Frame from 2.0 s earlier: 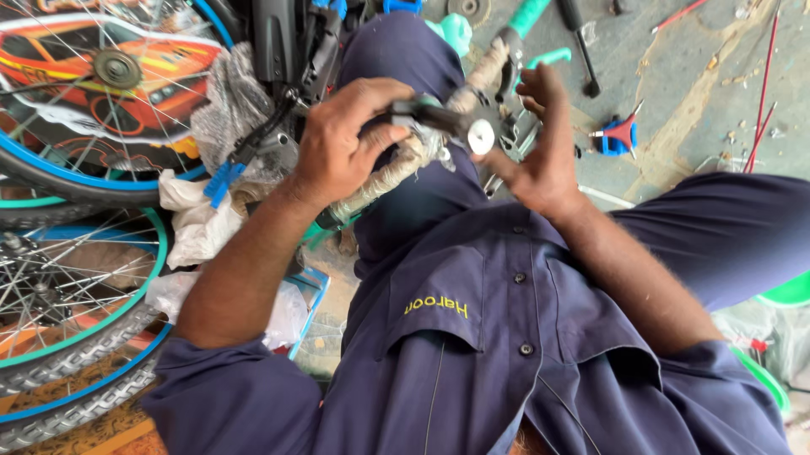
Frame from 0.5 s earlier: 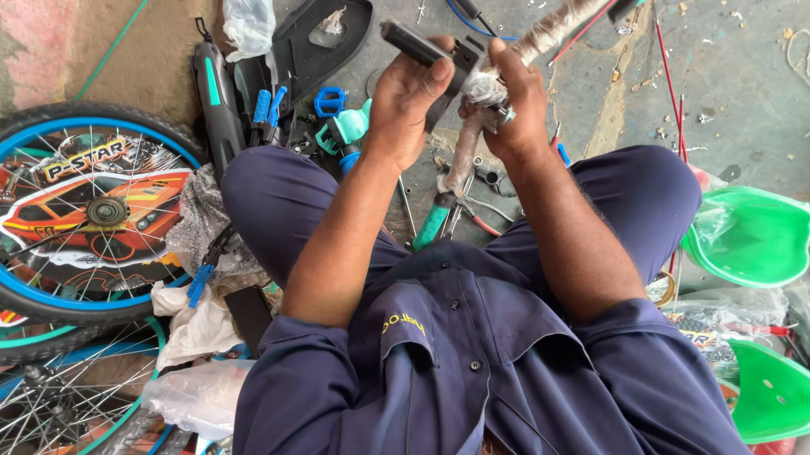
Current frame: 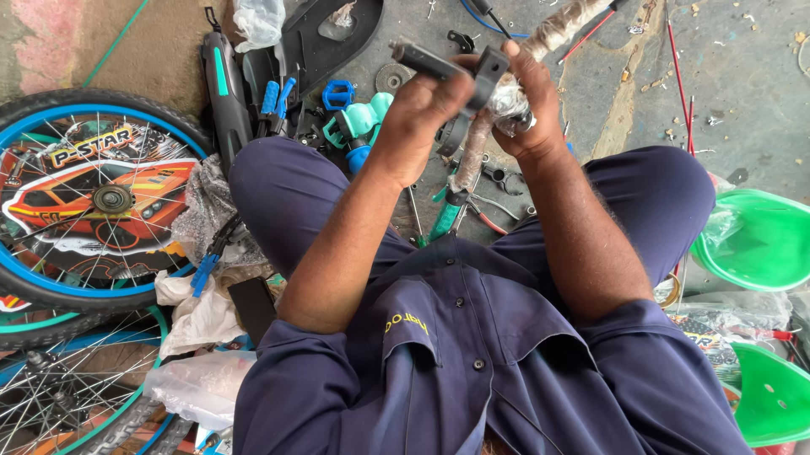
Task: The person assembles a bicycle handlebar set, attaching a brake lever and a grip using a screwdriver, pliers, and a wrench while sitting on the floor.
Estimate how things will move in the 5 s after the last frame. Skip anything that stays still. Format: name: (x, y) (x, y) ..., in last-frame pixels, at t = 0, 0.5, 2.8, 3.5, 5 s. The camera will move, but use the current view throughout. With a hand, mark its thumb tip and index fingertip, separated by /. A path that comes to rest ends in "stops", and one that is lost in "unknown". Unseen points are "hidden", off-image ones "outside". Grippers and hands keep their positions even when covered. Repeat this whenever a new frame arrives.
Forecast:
wrapped bicycle handlebar with teal grips and black stem: (500, 96) (492, 104) (436, 75) (432, 55) (472, 89)
left hand: (452, 79)/(481, 62) (481, 110)/(480, 78) (438, 71)/(419, 70) (449, 85)/(440, 44) (480, 135)/(486, 85)
right hand: (517, 47)/(478, 61) (502, 58)/(478, 70) (488, 159)/(485, 160) (482, 115)/(482, 102) (497, 125)/(500, 118)

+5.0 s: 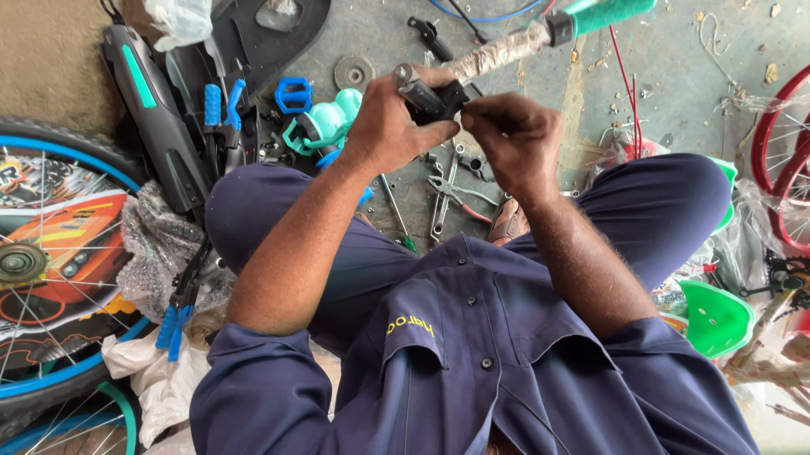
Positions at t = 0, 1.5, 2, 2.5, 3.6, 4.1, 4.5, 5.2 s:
wrapped bicycle handlebar with teal grips and black stem: (437, 86) hidden (409, 82) (418, 130) (436, 149) stops
right hand: (467, 119)/(470, 111) (475, 129)/(476, 123) (472, 144)/(475, 140) (472, 214)/(464, 211) (439, 169)/(435, 165) (440, 171)/(450, 158) (447, 172)/(451, 154) (450, 175)/(447, 155)

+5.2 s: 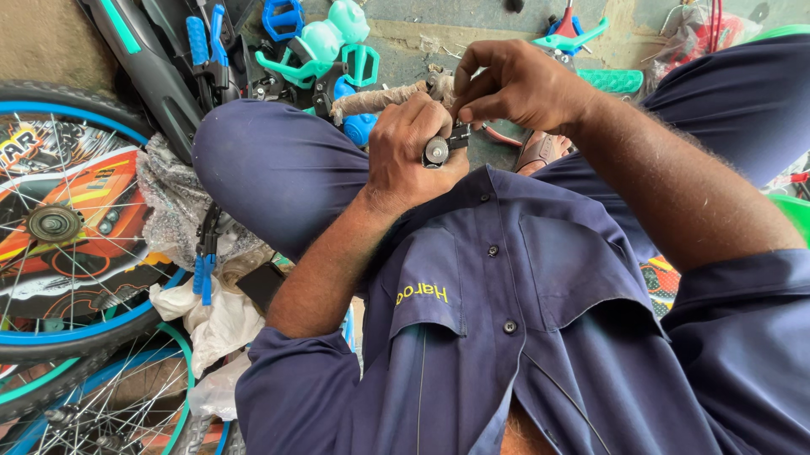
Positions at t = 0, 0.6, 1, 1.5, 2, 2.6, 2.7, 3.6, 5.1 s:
wrapped bicycle handlebar with teal grips and black stem: (439, 92) (439, 91) (437, 96) (442, 99) (419, 112) (435, 93) (424, 93) hidden (302, 22)
long screwdriver with green handle: (407, 147) (407, 147) (407, 147) (407, 147) (407, 147) (407, 147) (407, 147) (407, 147) (459, 109)
left hand: (455, 141)/(440, 134) (459, 140)/(442, 135) (459, 142)/(442, 135) (459, 142)/(439, 130) (437, 155)/(417, 141) (446, 148)/(431, 122) (440, 145)/(423, 132) (363, 39)/(321, 14) (339, 23)/(314, 0)
right hand: (464, 119)/(460, 93) (465, 121)/(465, 92) (466, 123)/(466, 95) (440, 123)/(438, 94) (417, 135)/(423, 104) (468, 68)/(472, 58) (461, 76)/(459, 79) (438, 177)/(423, 161) (511, 171)/(506, 128)

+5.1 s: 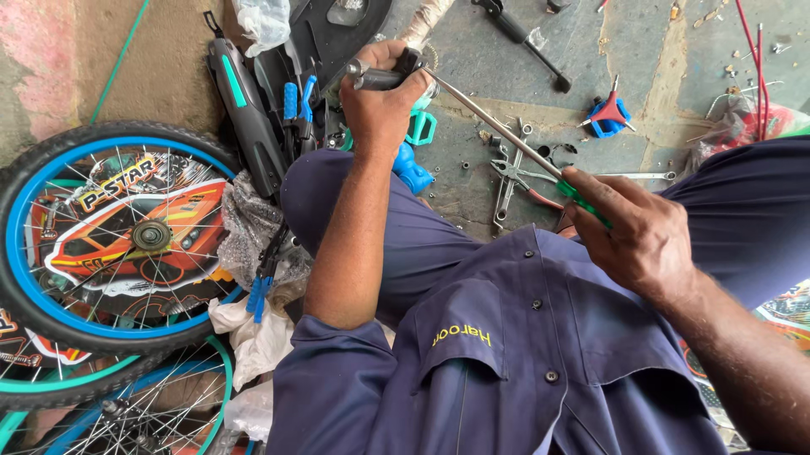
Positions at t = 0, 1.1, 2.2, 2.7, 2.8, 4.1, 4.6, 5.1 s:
wrapped bicycle handlebar with teal grips and black stem: (395, 66) (401, 77) (408, 79) (410, 81) (407, 80) (399, 77) (406, 80) (407, 87)
long screwdriver with green handle: (525, 149) (521, 158) (532, 174) (527, 176) (527, 171) (519, 167) (524, 164) (527, 168)
left hand: (425, 69)/(408, 49) (432, 87)/(415, 62) (437, 94)/(419, 65) (440, 92)/(422, 67) (438, 91)/(421, 67) (430, 89)/(413, 63) (436, 89)/(417, 70) (431, 78)/(409, 72)
right hand: (572, 210)/(570, 170) (580, 218)/(572, 185) (583, 221)/(581, 192) (573, 241)/(579, 202) (572, 238)/(581, 201) (574, 226)/(577, 190) (579, 220)/(590, 191) (575, 227)/(581, 191)

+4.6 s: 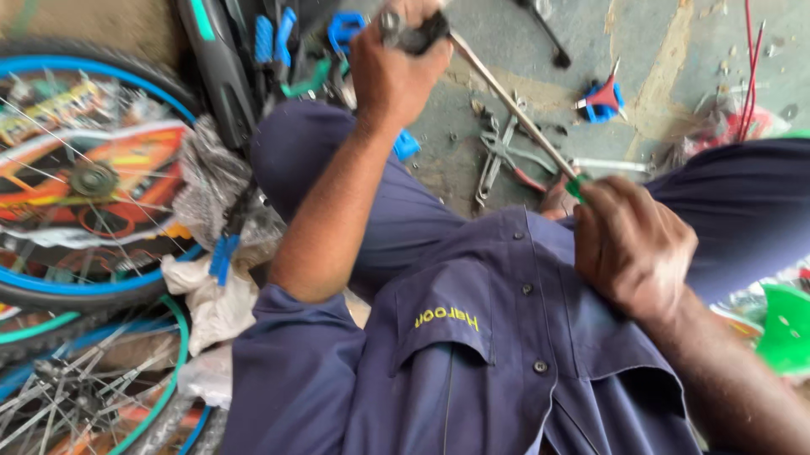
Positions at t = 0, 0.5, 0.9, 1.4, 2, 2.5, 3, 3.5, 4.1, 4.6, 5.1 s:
wrapped bicycle handlebar with teal grips and black stem: (411, 25) (413, 34) (408, 20) (402, 19) (391, 22) (393, 23) (413, 56) outside (431, 38) (429, 44) (432, 51)
long screwdriver with green handle: (538, 136) (539, 143) (525, 143) (535, 137) (557, 138) (499, 100) (493, 141) (473, 142) (559, 127) (528, 151) (525, 160)
left hand: (444, 40)/(426, 15) (442, 26)/(416, 16) (439, 35)/(425, 3) (439, 43)/(422, 8) (395, 24)/(377, 8) (393, 45)/(369, 16) (369, 44)/(374, 40) outside outside/(424, 19) (411, 13)/(429, 24) (427, 27)/(436, 42)
right hand: (587, 201)/(603, 172) (587, 208)/(595, 170) (573, 213)/(581, 175) (589, 203)/(595, 167) (556, 159)/(569, 130) (510, 133)/(521, 111) (504, 172)/(519, 151) (495, 169)/(492, 155) (569, 180)/(582, 154) (578, 207)/(586, 171) (585, 211)/(584, 176)

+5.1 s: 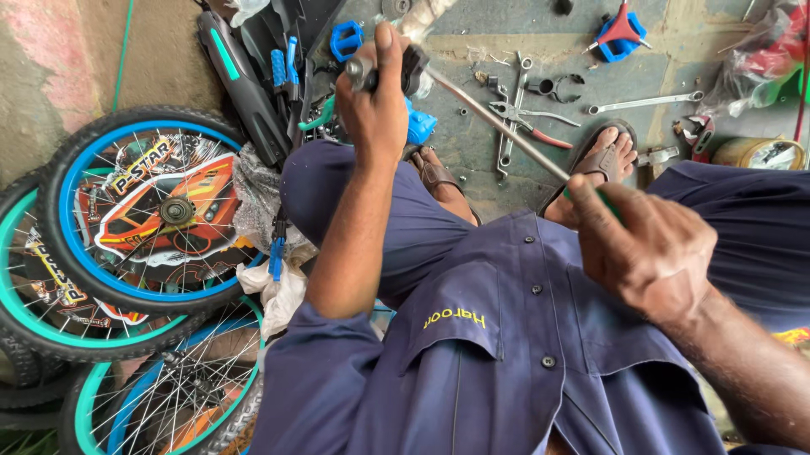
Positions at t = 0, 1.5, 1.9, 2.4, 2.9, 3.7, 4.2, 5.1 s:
wrapped bicycle handlebar with teal grips and black stem: (400, 53) (398, 56) (397, 53) (444, 19) outside (456, 14) (462, 23) (437, 56)
long screwdriver with green handle: (528, 148) (515, 158) (517, 148) (519, 151) (505, 133) stops
left hand: (383, 33)/(407, 38) (384, 39)/(404, 47) (375, 36)/(396, 40) (298, 12)/(377, 5) (322, 8)/outside outside outside (430, 13)/(440, 49)
right hand: (594, 206)/(579, 174) (570, 213)/(564, 187) (570, 214)/(572, 175) (548, 171)/(546, 146) (533, 122)/(561, 55) (542, 113)/(552, 81) (548, 100)/(556, 87) (531, 122)/(534, 95)

